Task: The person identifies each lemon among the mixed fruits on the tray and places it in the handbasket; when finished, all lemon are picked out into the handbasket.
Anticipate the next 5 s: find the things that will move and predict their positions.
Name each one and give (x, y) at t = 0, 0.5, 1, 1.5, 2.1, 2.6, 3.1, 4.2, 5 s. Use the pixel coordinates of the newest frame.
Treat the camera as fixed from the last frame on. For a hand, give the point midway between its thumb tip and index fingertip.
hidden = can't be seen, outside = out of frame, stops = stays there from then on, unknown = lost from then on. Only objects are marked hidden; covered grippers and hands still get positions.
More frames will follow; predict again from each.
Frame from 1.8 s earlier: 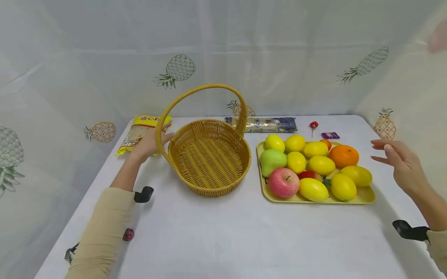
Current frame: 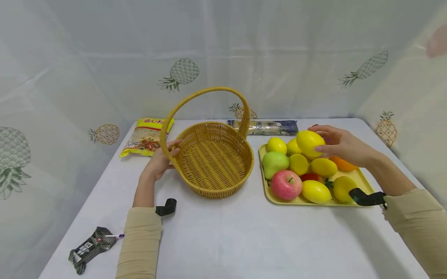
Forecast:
yellow lemon: (311, 144) (231, 159) (200, 178) (205, 176) stops
yellow lemon: (345, 188) (345, 188) (345, 188) (345, 188) (345, 188) (345, 188) (344, 189) (293, 148) (218, 173)
right hand: (315, 141) (230, 155) (196, 176) (209, 168) (304, 141) (369, 165) (353, 183) (297, 144) (215, 168)

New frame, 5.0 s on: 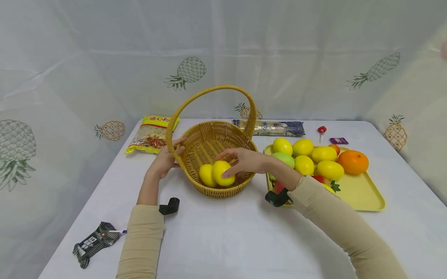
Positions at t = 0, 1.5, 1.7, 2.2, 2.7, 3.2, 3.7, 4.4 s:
yellow lemon: (330, 191) (330, 191) (330, 191) (330, 191) (325, 192) (323, 189) (309, 162) (232, 168)
right hand: (220, 167) (267, 145) (296, 154) (326, 182) (324, 194) (324, 191) (315, 161) (232, 167)

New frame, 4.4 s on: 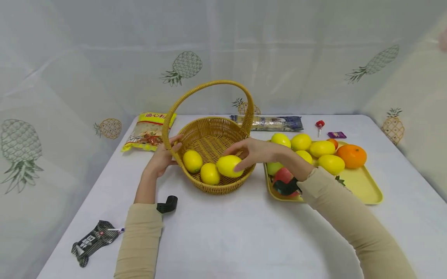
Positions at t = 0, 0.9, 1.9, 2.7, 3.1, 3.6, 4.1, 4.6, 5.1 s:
yellow lemon: (230, 166) (211, 177) (216, 179) stops
yellow lemon: (330, 164) (330, 164) (330, 164) (331, 165) (329, 167) (326, 153) (278, 148) (235, 166) (231, 172)
right hand: (229, 164) (209, 176) (299, 141) (332, 161) (329, 168) (328, 150) (278, 145) (230, 165) (227, 173)

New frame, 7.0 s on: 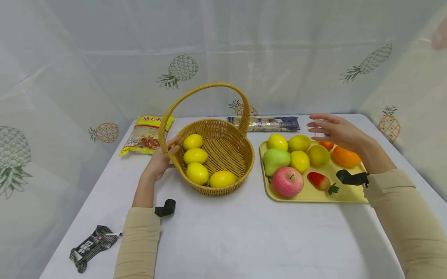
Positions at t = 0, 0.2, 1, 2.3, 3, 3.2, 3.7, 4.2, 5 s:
yellow lemon: (318, 155) (318, 155) (319, 154) (218, 159) (214, 162) stops
right hand: (315, 120) (324, 129) (318, 147) (213, 155) (209, 160) (211, 160) (225, 144) (283, 128) (303, 155)

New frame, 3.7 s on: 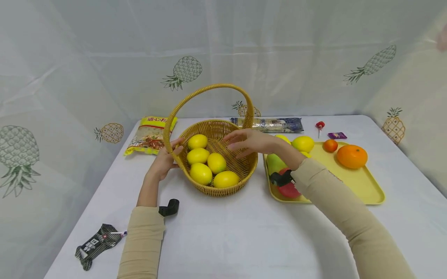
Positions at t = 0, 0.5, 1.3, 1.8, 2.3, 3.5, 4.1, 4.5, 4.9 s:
yellow lemon: (305, 157) (305, 157) (304, 163) (307, 155) (278, 136) (237, 166) stops
right hand: (228, 144) (286, 129) (306, 156) (309, 150) (278, 130) (231, 167) (250, 137) (295, 115) (307, 126)

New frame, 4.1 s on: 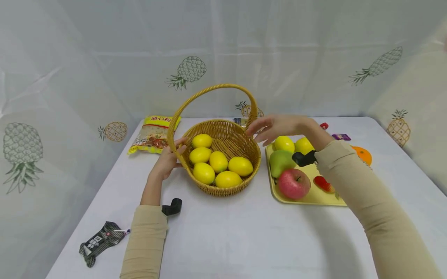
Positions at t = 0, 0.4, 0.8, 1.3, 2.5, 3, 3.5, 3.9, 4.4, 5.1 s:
yellow lemon: (305, 146) (305, 146) (305, 146) (306, 149) (264, 132) (232, 146) (229, 148) stops
right hand: (254, 137) (300, 116) (311, 127) (308, 146) (267, 127) (231, 141) (226, 145) (226, 149) (239, 138) (288, 119)

